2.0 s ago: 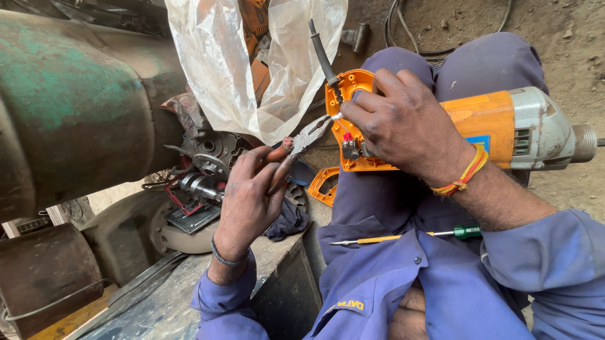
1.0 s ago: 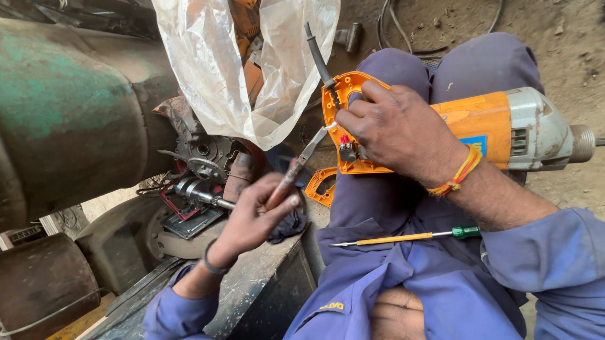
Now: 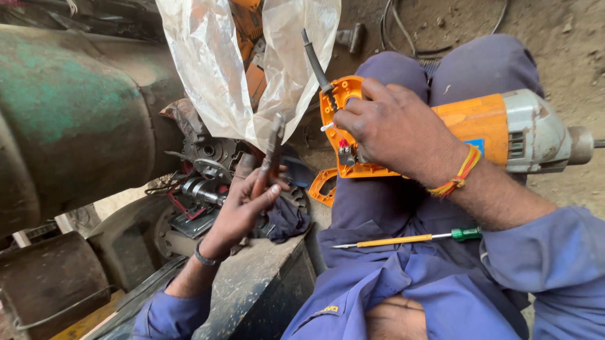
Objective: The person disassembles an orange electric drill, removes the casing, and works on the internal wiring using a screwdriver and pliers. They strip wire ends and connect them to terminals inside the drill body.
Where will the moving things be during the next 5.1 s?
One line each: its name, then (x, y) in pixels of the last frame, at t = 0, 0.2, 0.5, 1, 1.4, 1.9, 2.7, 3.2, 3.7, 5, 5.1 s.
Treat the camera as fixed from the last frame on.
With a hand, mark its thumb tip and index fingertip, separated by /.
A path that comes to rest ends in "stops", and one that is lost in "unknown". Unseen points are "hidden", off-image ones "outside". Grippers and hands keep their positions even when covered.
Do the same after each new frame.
red-handled pliers: (268, 161) (298, 176) (317, 166) (325, 165) (297, 151) (283, 151) (347, 113) (304, 144) (297, 154) (284, 158) (285, 158)
orange electric drill: (466, 133) (467, 133) (463, 131) (465, 131) (463, 131) (460, 128) (427, 137) (440, 133) (463, 135) stops
left hand: (280, 194)/(288, 182) (300, 209)/(309, 196) (323, 198)/(336, 185) (314, 191)/(340, 197) (278, 160)/(293, 164) (290, 161)/(298, 162) (365, 103)/(362, 115) (321, 162)/(328, 145) (297, 184)/(292, 166) (280, 175)/(267, 162) (281, 174)/(266, 164)
right hand: (357, 133)/(351, 122) (354, 128)/(356, 121) (356, 119)/(360, 116) (365, 116)/(364, 113) (370, 132)/(358, 126) (366, 122)/(361, 112) (369, 114)/(363, 109) (365, 125)/(351, 116) (361, 133)/(342, 122) (361, 142)/(347, 132) (360, 142)/(346, 132)

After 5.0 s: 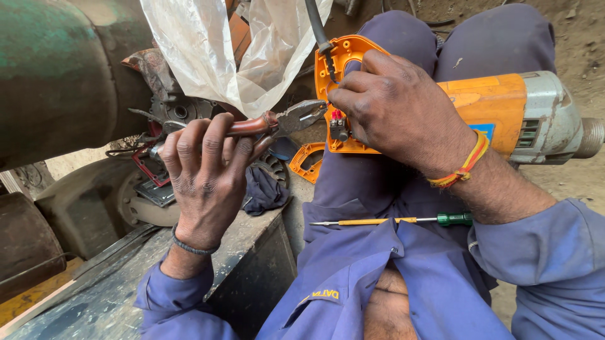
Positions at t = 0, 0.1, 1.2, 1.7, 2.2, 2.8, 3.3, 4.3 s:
red-handled pliers: (265, 126) (265, 125) (266, 130) (267, 132) (271, 133) (269, 134) (271, 132) (275, 133)
left hand: (258, 145)/(245, 129) (260, 144)/(243, 131) (256, 152)/(236, 145) (256, 152)/(239, 147) (245, 157)/(238, 142) (245, 162)/(225, 145) (236, 167)/(225, 156) (243, 156)/(237, 141)
right hand: (352, 114)/(338, 101) (350, 114)/(337, 101) (349, 114)/(352, 108) (347, 114)/(347, 107) (350, 112)/(348, 107) (351, 113)/(349, 105) (349, 113)/(347, 105) (349, 111)/(340, 101)

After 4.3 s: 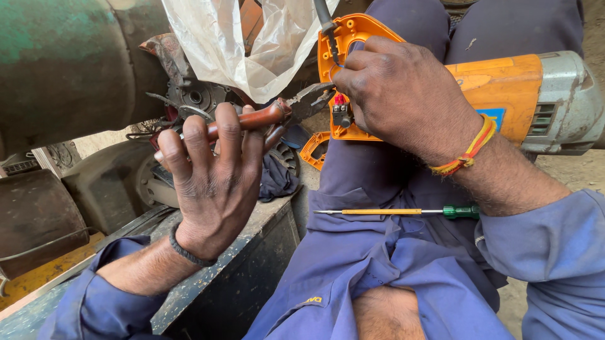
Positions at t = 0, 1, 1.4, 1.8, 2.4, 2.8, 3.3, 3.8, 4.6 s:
red-handled pliers: (276, 114) (275, 114) (232, 120) (289, 124) (278, 117) (281, 123) stops
left hand: (243, 137)/(237, 121) (247, 130)/(234, 120) (229, 149)/(234, 127) (273, 171)/(286, 143) (253, 154)/(250, 160) (250, 160)/(255, 163) (255, 159)/(254, 161) (259, 161)/(255, 160) (260, 158)/(258, 160)
right hand: (352, 94)/(344, 83) (353, 95)/(345, 85) (361, 91)/(343, 78) (364, 85)/(351, 76) (357, 84)/(350, 78) (361, 89)/(350, 80) stops

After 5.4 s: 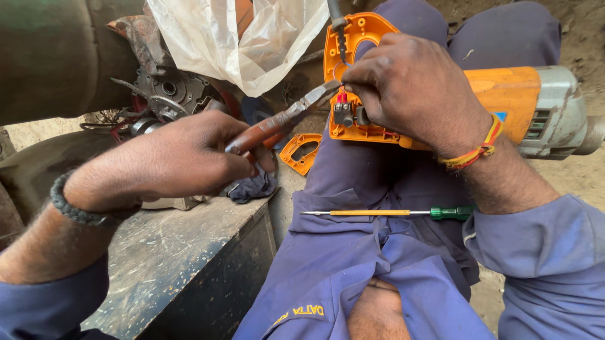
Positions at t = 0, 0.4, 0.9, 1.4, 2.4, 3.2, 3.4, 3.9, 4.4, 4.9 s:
red-handled pliers: (280, 123) (282, 126) (293, 143) (289, 143) (292, 139) (288, 145) (285, 153) (283, 164) (311, 208) (370, 244)
orange electric drill: (475, 104) (476, 104) (484, 102) (483, 98) (482, 99) (480, 100) (481, 99) (460, 99) (449, 108) (449, 108)
left hand: (254, 171)/(262, 173) (263, 176)/(269, 180) (278, 186)/(295, 188) (281, 185)/(291, 187) (280, 184)/(290, 184) (281, 187)/(284, 195) (272, 200)/(274, 209) (260, 212)/(272, 211) (263, 259)/(290, 253) (314, 286)/(363, 268)
right hand: (361, 90)/(351, 80) (359, 90)/(352, 81) (364, 90)/(353, 78) (371, 81)/(361, 73) (377, 87)/(360, 77) (373, 86)/(359, 79) (371, 84)/(359, 76) (367, 92)/(352, 66) (401, 169)/(387, 158) (464, 233)/(452, 224)

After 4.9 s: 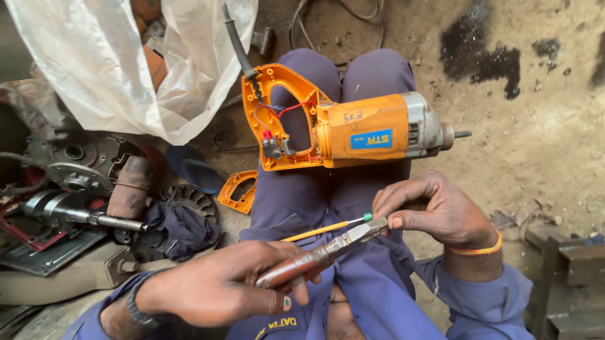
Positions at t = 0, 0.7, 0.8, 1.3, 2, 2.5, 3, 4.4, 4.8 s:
red-handled pliers: (320, 257) (320, 235) (321, 234) (335, 235) (346, 252) (358, 274) (364, 280) (351, 231) (356, 227)
left hand: (279, 312)/(319, 281) (289, 282)/(307, 272) (293, 279)/(314, 269) (305, 275)/(329, 262) (299, 292)/(327, 279) (314, 314)/(336, 291) (335, 308)/(345, 277) (323, 281)/(350, 261) (325, 265)/(331, 257)
right hand: (390, 226)/(380, 221) (380, 207)/(367, 205) (381, 207)/(367, 204) (386, 214)/(380, 209) (417, 226)/(415, 217) (430, 232)/(427, 224) (441, 229)/(437, 225) (425, 217)/(391, 172) (363, 212)/(356, 241)

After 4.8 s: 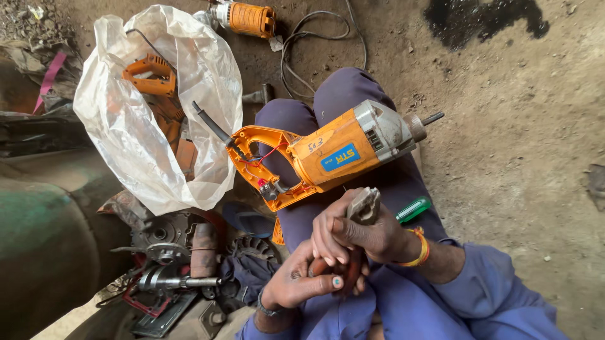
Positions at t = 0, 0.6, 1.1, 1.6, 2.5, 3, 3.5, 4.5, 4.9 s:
red-handled pliers: (352, 241) (351, 238) (348, 236) (347, 238) (337, 238) (335, 241) (337, 244) (336, 249) (331, 251)
left hand: (339, 285)/(347, 275) (351, 287)/(363, 278) (349, 286)/(357, 279) (347, 287)/(356, 274) (344, 285)/(355, 275) (337, 285)/(352, 267) (332, 289)/(353, 253) (331, 292)/(350, 271) (321, 298)/(343, 269)
right hand: (332, 228)/(350, 255) (328, 223)/(358, 252) (323, 225)/(357, 251) (321, 226)/(356, 253) (329, 218)/(332, 232) (373, 181)/(352, 176) (379, 182)/(362, 180) (377, 193)/(366, 186) (373, 198)/(361, 192)

